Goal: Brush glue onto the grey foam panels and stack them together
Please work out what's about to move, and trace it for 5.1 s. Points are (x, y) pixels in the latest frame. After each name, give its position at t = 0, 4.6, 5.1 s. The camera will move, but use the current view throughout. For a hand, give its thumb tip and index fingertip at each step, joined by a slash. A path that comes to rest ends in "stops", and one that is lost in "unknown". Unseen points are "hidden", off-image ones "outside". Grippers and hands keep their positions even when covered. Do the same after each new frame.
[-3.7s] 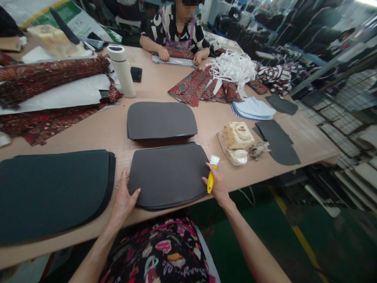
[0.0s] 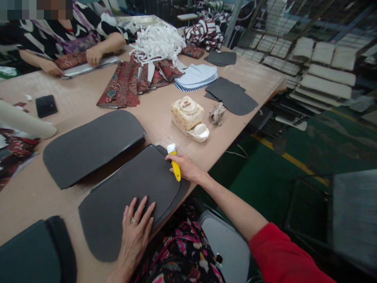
grey foam panel: (128, 197) (109, 217) (106, 219)
left hand: (147, 217)/(154, 203) (92, 240)/(89, 228) (86, 241)/(91, 226)

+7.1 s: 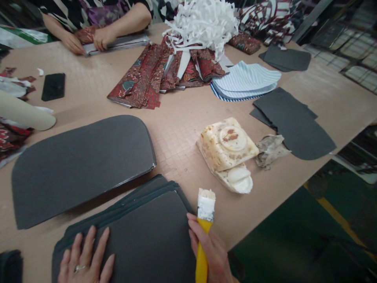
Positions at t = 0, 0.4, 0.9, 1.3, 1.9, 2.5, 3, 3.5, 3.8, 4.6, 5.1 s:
grey foam panel: (130, 248) (129, 250) (127, 255) (123, 267) outside outside outside outside outside (113, 282) (116, 273)
yellow-handled glue brush: (203, 236) (201, 236) (204, 239) (195, 220) (180, 216) (116, 261) (181, 237) (184, 242) (164, 239) (160, 223) (158, 229)
left hand: (107, 257)/(107, 232) (107, 257)/(106, 231) (107, 256)/(107, 232) (108, 258)/(101, 231) (103, 262)/(96, 239) (104, 263)/(100, 242) (102, 263)/(100, 241) (99, 266)/(99, 242) (99, 260)/(100, 237) outside/(69, 281) outside/(127, 274)
right hand: (195, 237)/(191, 222) (193, 233)/(190, 217) (193, 234)/(192, 219) (183, 214)/(183, 202) (167, 211)/(165, 200) (112, 263)/(105, 260) (165, 236)/(170, 226) (171, 243)/(174, 232) (154, 240)/(153, 231) (149, 230)/(153, 216) (149, 233)/(150, 222)

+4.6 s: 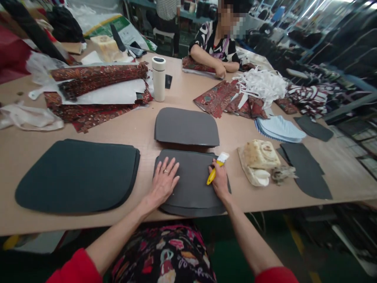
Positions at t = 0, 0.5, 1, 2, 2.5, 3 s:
stack of dark green and grey panels: (191, 183) (191, 183) (191, 183) (189, 187) (191, 182) (193, 173)
yellow-handled glue brush: (216, 168) (214, 171) (227, 173) (231, 180) (250, 186) (243, 184)
left hand: (177, 177)/(179, 165) (198, 204)/(198, 179) (188, 188)/(190, 173) (170, 173)/(163, 166) (162, 185)/(155, 172) (165, 164)/(157, 149)
right hand: (210, 168)/(210, 165) (209, 170)/(209, 167) (221, 171)/(220, 167) (220, 178)/(225, 173) (235, 182)/(235, 172) (225, 184)/(229, 175)

